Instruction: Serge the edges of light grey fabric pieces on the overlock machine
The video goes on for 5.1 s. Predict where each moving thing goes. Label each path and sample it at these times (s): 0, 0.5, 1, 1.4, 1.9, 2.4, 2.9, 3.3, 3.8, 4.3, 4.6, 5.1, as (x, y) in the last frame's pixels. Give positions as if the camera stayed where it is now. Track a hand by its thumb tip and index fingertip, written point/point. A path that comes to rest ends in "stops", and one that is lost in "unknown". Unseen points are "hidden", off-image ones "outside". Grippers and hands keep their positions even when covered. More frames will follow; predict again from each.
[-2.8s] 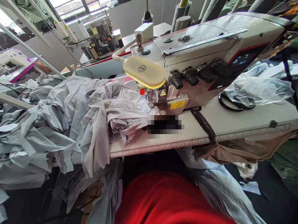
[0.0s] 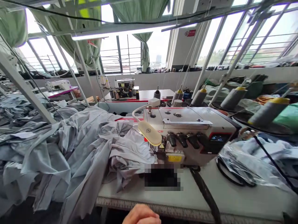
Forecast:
light grey fabric garment piece: (130, 156) (130, 156) (130, 156) (129, 152) (123, 152) (122, 151) (122, 151) (123, 151) (123, 148) (121, 148) (125, 154) (141, 151)

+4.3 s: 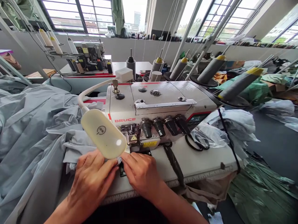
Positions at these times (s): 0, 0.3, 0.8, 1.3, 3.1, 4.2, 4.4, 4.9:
light grey fabric garment piece: (77, 148) (81, 155) (105, 144) (81, 150) hidden (97, 193) (94, 202) (89, 199)
right hand: (126, 158)/(121, 159) (122, 178)/(117, 166) (131, 166)/(123, 164) (129, 160)/(125, 156) outside (126, 218)/(126, 194) outside outside

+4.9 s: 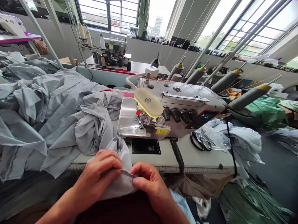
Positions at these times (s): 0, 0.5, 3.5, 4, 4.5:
light grey fabric garment piece: (112, 159) (110, 163) (79, 135) (59, 133) (37, 130)
left hand: (119, 170)/(120, 176) (123, 177)/(120, 181) (61, 109)/(63, 116) unknown
right hand: (133, 183)/(130, 178) (131, 182)/(130, 184) (107, 148)/(106, 150) (98, 141)/(103, 149) (77, 129)/(71, 124)

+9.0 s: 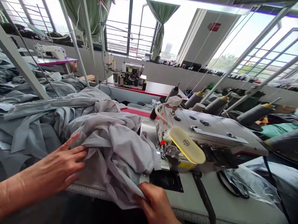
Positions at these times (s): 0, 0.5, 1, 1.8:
light grey fabric garment piece: (116, 152) (109, 166) (82, 153) (134, 168)
left hand: (79, 169)/(81, 169) (88, 174)/(93, 170) (117, 93)/(113, 95) (152, 133)/(152, 136)
right hand: (141, 196)/(141, 202) (149, 212)/(141, 210) (101, 185)/(101, 191) (164, 178)/(160, 181)

